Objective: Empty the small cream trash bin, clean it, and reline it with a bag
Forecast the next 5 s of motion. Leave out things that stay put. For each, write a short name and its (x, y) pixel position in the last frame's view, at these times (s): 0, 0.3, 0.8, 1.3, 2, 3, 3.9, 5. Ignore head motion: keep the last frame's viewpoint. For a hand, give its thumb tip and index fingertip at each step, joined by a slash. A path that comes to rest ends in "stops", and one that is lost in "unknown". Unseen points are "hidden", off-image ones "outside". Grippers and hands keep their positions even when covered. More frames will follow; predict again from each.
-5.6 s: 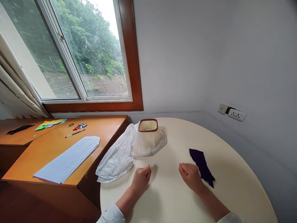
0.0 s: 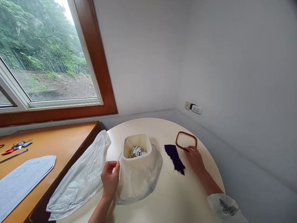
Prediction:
brown bin rim ring: (187, 141) (187, 143) (188, 143) (172, 139) (190, 148) (191, 150) stops
translucent bin liner with paper scraps: (138, 177) (138, 177) (138, 177) (138, 177) (138, 177) (138, 177) (138, 177) (139, 167)
dark purple cloth: (175, 158) (175, 158) (175, 158) (175, 158) (175, 158) (175, 158) (174, 168) (174, 175)
left hand: (119, 162)/(117, 164) (119, 163)/(117, 166) (119, 163)/(117, 167) (117, 164)/(115, 169) (117, 165)/(115, 169) (117, 166)/(115, 170) (117, 165)/(114, 171) (117, 151)/(116, 150)
right hand: (186, 151)/(184, 149) (187, 150)/(186, 149) (187, 151)/(186, 149) (173, 150)/(171, 147) (188, 153)/(189, 156) (174, 145)/(175, 145) (180, 162)/(178, 159) (156, 145)/(158, 148)

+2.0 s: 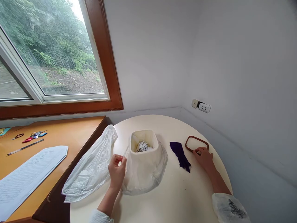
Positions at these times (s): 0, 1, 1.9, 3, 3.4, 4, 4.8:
translucent bin liner with paper scraps: (145, 172) (145, 172) (145, 172) (144, 161) (147, 147) (145, 139) (144, 134)
dark purple cloth: (180, 155) (181, 155) (180, 165) (181, 171) stops
left hand: (124, 157)/(123, 161) (124, 159)/(122, 162) (124, 157)/(121, 163) (124, 144)/(123, 143) (111, 132)/(109, 137) (94, 136)/(96, 130) (112, 126)/(114, 118)
right hand: (194, 151)/(195, 153) (180, 142)/(181, 142) (186, 159)/(184, 156) (162, 141)/(164, 144) (173, 127)/(173, 128) (189, 125)/(187, 119) (176, 108)/(173, 107)

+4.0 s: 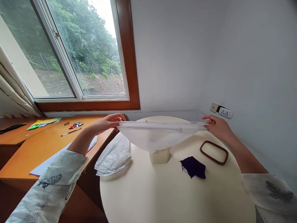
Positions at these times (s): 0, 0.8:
left hand: (123, 125)/(124, 121) (137, 118)/(138, 113)
right hand: (204, 126)/(203, 121) (191, 107)/(189, 107)

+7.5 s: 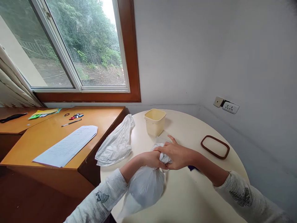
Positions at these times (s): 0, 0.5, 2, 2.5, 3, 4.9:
translucent bin liner with paper scraps: (147, 181) (150, 170) (153, 186) (161, 170) (162, 171) (167, 161)
left hand: (166, 169)/(162, 166) (159, 157)/(166, 155) (157, 158)/(164, 158) (157, 141)/(158, 157) (157, 142)/(163, 138) unknown
right hand: (166, 165)/(157, 156) (174, 153)/(173, 157) unknown

